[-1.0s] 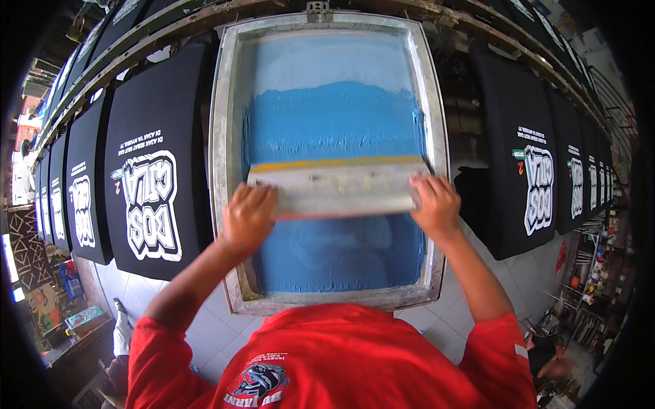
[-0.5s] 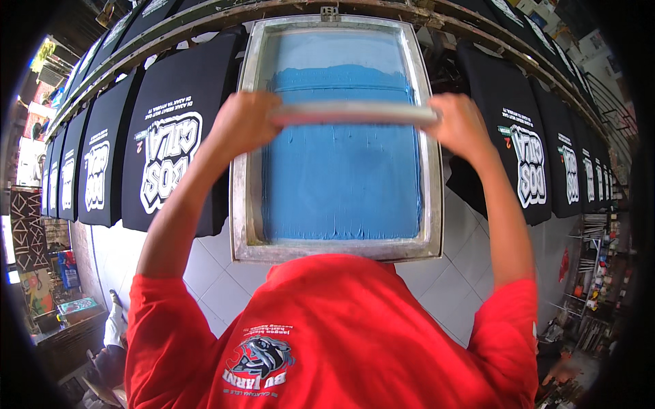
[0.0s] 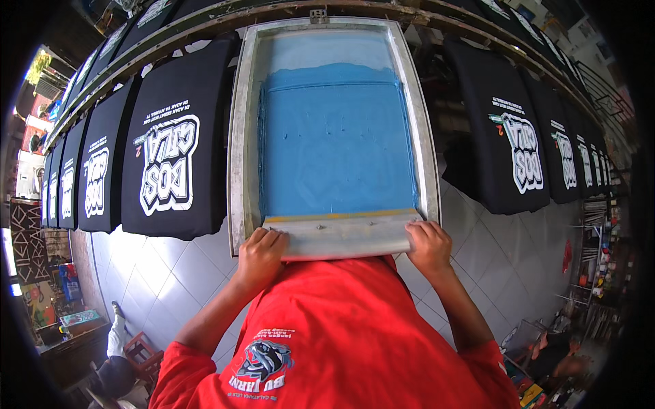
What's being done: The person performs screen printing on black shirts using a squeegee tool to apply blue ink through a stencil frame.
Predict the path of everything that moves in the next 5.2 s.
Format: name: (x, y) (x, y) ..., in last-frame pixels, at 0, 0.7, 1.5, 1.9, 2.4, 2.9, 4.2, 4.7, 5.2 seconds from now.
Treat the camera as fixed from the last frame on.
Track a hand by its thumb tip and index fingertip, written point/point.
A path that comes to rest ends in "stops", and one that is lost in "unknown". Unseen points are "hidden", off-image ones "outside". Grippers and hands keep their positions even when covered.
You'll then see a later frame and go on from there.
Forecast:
metal squeegee with yellow blade: (343, 234) (343, 220) (338, 70) (353, 175) (346, 225) (346, 228) (175, 246) (175, 242) (173, 236)
screen printing frame with blue mesh: (335, 135) (335, 135) (335, 135) (335, 135) (335, 135) (332, 128) (177, 153) (176, 150) (180, 147)
left hand: (278, 250)/(285, 236) (276, 227)/(284, 216) (280, 79)/(279, 68) (277, 192)/(283, 176) (299, 255)/(296, 237) (236, 211)/(237, 218) (117, 224)/(121, 238) (119, 222)/(123, 234) (121, 216)/(125, 227)
right hand: (411, 236)/(409, 227) (413, 217)/(409, 210) (392, 76)/(400, 66) (428, 181)/(428, 166) (404, 243)/(409, 226) (436, 201)/(429, 212) (231, 226)/(242, 235) (246, 221)/(259, 228) (250, 212)/(263, 222)

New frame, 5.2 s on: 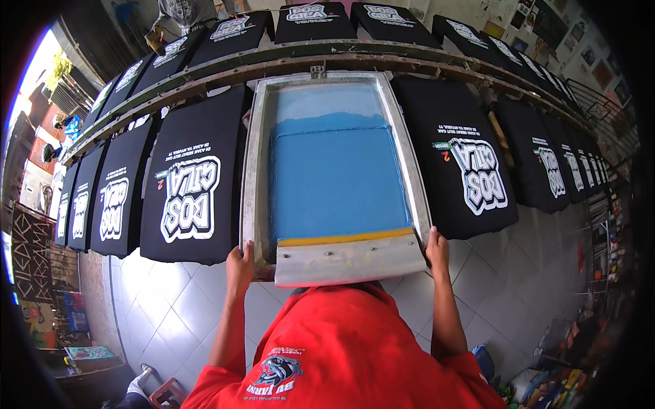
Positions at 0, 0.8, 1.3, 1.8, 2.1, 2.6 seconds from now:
left hand: (249, 242)/(247, 257) (254, 242)/(253, 254) (250, 242)/(252, 255) (249, 242)/(253, 252) (252, 242)/(256, 248) (246, 278)/(260, 284)
right hand: (433, 225)/(427, 236) (439, 223)/(431, 233) (432, 223)/(425, 238) (430, 224)/(422, 235) (435, 222)/(423, 230) (449, 257)/(437, 261)

